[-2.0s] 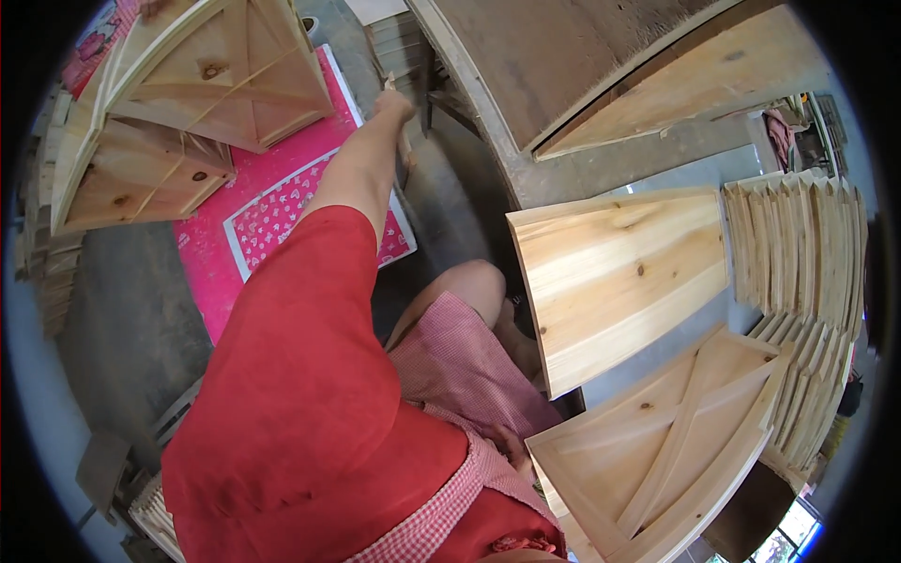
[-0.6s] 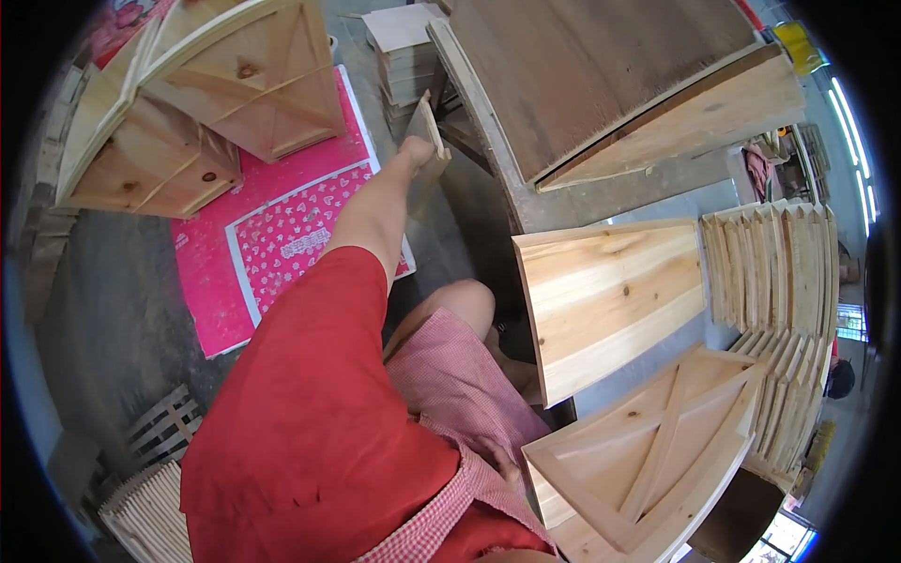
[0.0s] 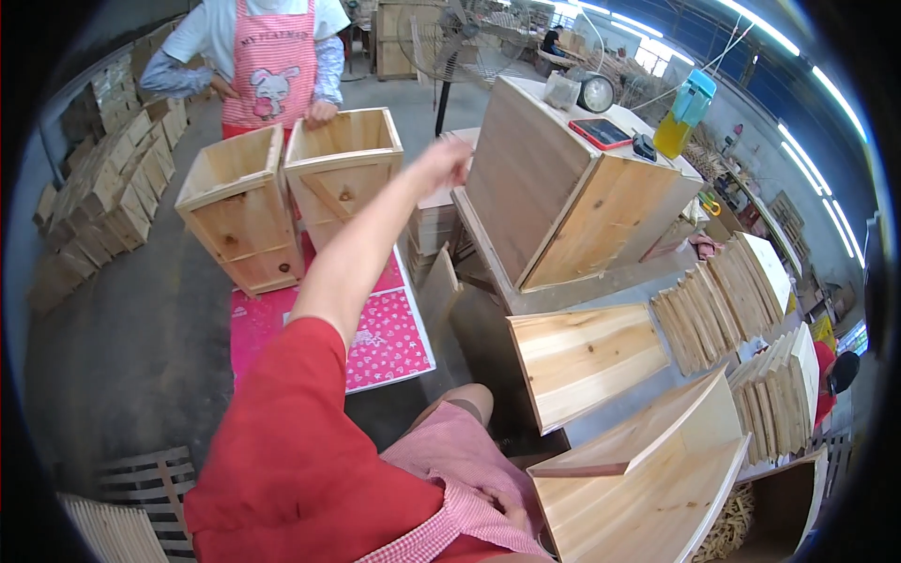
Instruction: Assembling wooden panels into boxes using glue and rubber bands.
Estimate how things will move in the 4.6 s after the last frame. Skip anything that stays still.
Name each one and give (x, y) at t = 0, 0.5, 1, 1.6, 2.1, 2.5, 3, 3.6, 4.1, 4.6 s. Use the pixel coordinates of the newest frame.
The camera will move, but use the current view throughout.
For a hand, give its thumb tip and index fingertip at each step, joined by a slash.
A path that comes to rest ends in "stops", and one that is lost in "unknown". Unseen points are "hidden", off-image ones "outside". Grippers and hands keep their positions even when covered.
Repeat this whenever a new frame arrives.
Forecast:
framed pine panel: (588, 360) (588, 360) (588, 360) (588, 360) (589, 330) (680, 283) (773, 411) (718, 464) (697, 466) (692, 474)
partly assembled wooden box: (648, 479) (648, 479) (648, 479) (648, 479) (648, 479) (648, 479) (648, 479) (648, 479) (637, 494) (630, 473)
left hand: (472, 150)/(472, 153) (541, 193)/(545, 194) (563, 324)/(573, 321) (520, 351)/(510, 339) (563, 331)/(566, 323) (614, 352)/(616, 337) (725, 468)/(748, 460) (630, 477)/(668, 431) (628, 469)/(662, 443) (622, 453)/(653, 436)
right hand: (480, 500)/(486, 488) (483, 497)/(486, 487) (482, 500)/(484, 493) (512, 539)/(514, 532) (512, 537)/(514, 533) outside (742, 518)/(763, 489) (688, 562)/(708, 526) (676, 551)/(693, 517) (671, 534)/(683, 513)

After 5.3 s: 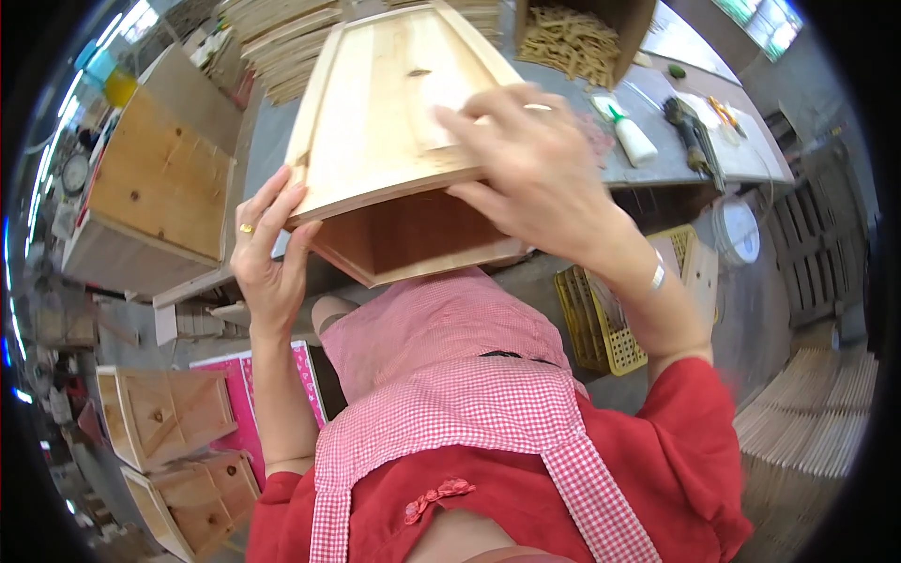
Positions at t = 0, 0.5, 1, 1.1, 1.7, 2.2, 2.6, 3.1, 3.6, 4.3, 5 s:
framed pine panel: (394, 106) (392, 97) (418, 88) (443, 82) (416, 114) (426, 115) (409, 102) (414, 89) (413, 128) stops
partly assembled wooden box: (408, 162) (410, 166) (427, 148) (448, 145) (416, 135) (441, 142) (425, 145) (427, 147) (411, 171) stops
tan rubber band: hidden hidden hidden hidden hidden hidden hidden outside (362, 186) (415, 149) (406, 117)
left hand: (314, 221)/(302, 186) (329, 214)/(304, 166) (292, 157)/(301, 131) (303, 87)/(322, 81) (319, 115)/(306, 96) (351, 113)/(338, 86) (340, 111)/(324, 89) (355, 110)/(330, 88) (355, 245)/(369, 239) (327, 303)/(327, 292) (326, 273)/(329, 256)
right hand: (470, 168)/(462, 125) (563, 126)/(555, 104) (574, 83)/(548, 65) (576, 74)/(552, 66) (523, 81)/(504, 59) (568, 79)/(563, 71) (547, 64)/(548, 63) outside (408, 155)/(409, 144) (575, 222)/(583, 222) (520, 162)/(516, 140)

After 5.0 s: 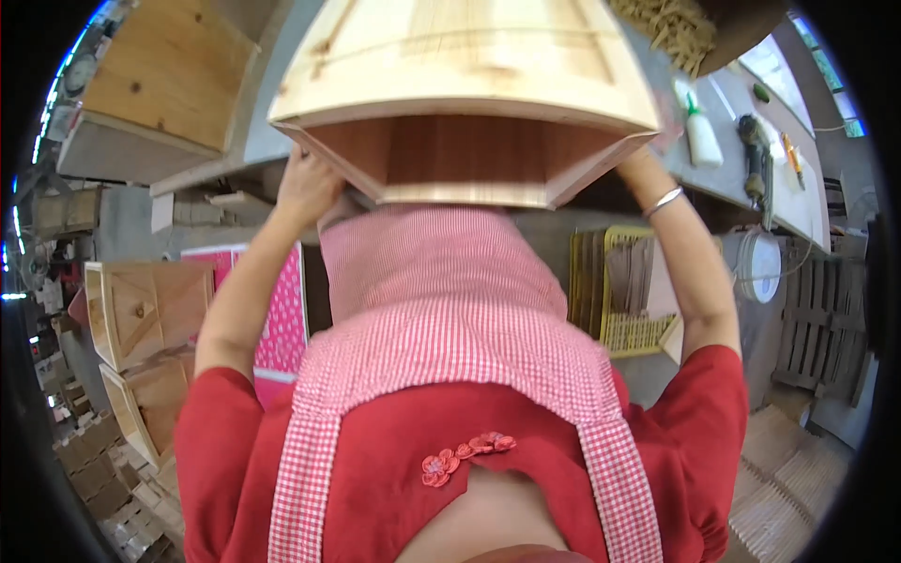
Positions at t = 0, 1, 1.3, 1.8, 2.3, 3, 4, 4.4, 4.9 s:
framed pine panel: (472, 42) (474, 16) (491, 13) outside outside (469, 35) (453, 34) (458, 37) (469, 26)
partly assembled wooden box: (467, 99) (464, 39) (478, 54) (431, 69) (413, 66) (462, 53) (451, 49) (455, 51) (469, 51)
tan rubber band: (465, 34) outside outside outside outside outside outside outside outside
tan rubber band: hidden hidden hidden hidden hidden hidden hidden (627, 34) outside
left hand: (335, 182)/(343, 164) (644, 149)/(644, 134) (637, 150)/(639, 126) (331, 113)/(319, 64) (340, 117)/(335, 67) (287, 162)/(279, 127) (268, 176)/(262, 136) (277, 154)/(268, 115) (292, 140)/(287, 92)
right hand: (581, 120)/(584, 95) outside (592, 23)/(586, 20) outside outside (644, 21)/(643, 20) (631, 25)/(630, 20) (630, 29)/(629, 28) outside

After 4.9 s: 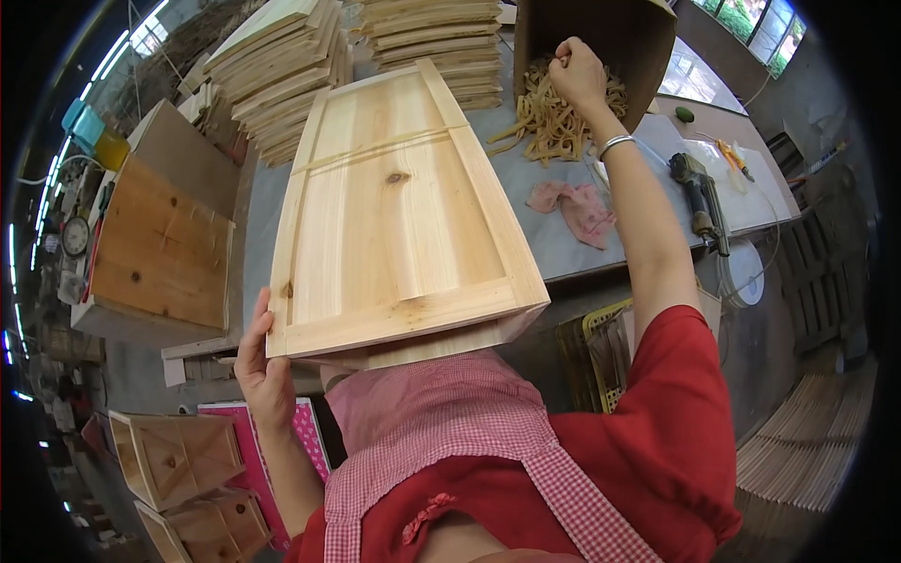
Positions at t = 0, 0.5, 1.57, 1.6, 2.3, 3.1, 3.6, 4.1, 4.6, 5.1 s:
framed pine panel: (394, 211) (396, 222) (382, 234) (382, 234) (382, 234) (397, 215) (379, 232) (341, 219) (329, 190) (368, 191)
partly assembled wooden box: (401, 232) (402, 275) (399, 274) (399, 274) (399, 274) (399, 229) (380, 242) (338, 214) (313, 188) (362, 177)
tan rubber band: (383, 146) (354, 178) (346, 174) (346, 174) (366, 161) (383, 151) (363, 152) (354, 243) (344, 237) (347, 234)
tan rubber band: (556, 73) (422, 183) (385, 356) (399, 362) (412, 254) (424, 317) (414, 357) (391, 314) (365, 314) (378, 297)
left hand: (284, 355)/(268, 311) (341, 376)/(247, 300) (294, 374)/(274, 373) (301, 376)/(285, 375) (333, 377)/(341, 358) (329, 151)/(318, 177) (283, 134)/(272, 159) (251, 223)/(253, 204) (260, 203)/(249, 192) (306, 61)/(235, 11)
right hand: (554, 58)/(560, 54) (442, 165)/(433, 173) (632, 295)/(641, 304) (623, 299)/(630, 307) (542, 315)/(541, 306) (455, 104)/(464, 124) (426, 83)/(451, 90) (408, 159)/(434, 95) (440, 137)/(448, 97) (459, 165)/(451, 163)

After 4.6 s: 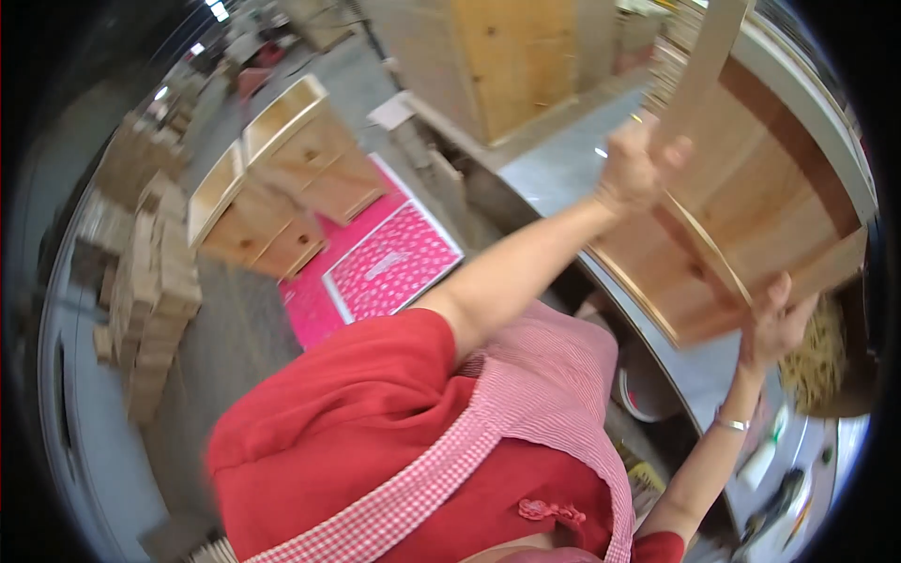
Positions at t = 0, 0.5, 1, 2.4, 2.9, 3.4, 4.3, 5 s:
framed pine panel: (732, 211) (728, 237) (732, 215) (738, 231) (700, 223) (720, 214) hidden hidden
partly assembled wooden box: (732, 197) (736, 225) (748, 219) (726, 208) (745, 149) (736, 145) (756, 117) (755, 137)
tan rubber band: (708, 246) (693, 239) (724, 262) (706, 252) (643, 209) (632, 126) hidden hidden
tan rubber band: (633, 293) (641, 292) (683, 313) (624, 285) (624, 225) hidden hidden hidden
right hand: (790, 276)/(812, 261) (743, 285)/(738, 275) (746, 245)/(734, 257) unknown

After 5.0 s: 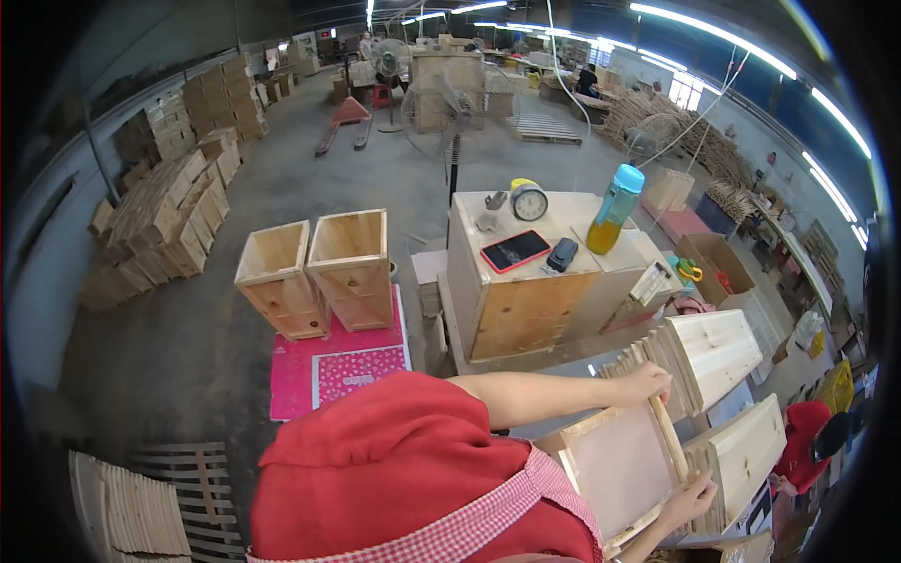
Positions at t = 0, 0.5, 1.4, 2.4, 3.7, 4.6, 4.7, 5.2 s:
partly assembled wooden box: (612, 472) (611, 469) (616, 459) (626, 475) (612, 466) (583, 457) (585, 457) (608, 454)
tan rubber band: hidden hidden hidden hidden hidden (605, 541) (605, 537) (705, 535)
left hand: (670, 380)/(661, 401) (667, 379)/(658, 402) (600, 383)/(600, 397) (586, 436)/(608, 428) (673, 373)/(664, 393) (660, 349)/(656, 370) (660, 349)/(657, 371) (676, 365)/(678, 365)
right hand: (714, 469)/(698, 479) (710, 483)/(695, 488) (705, 491)/(688, 497) (716, 487)/(698, 497) (709, 479)/(698, 484) (597, 544)/(599, 543) (602, 546)/(602, 545) (696, 535)/(689, 537)

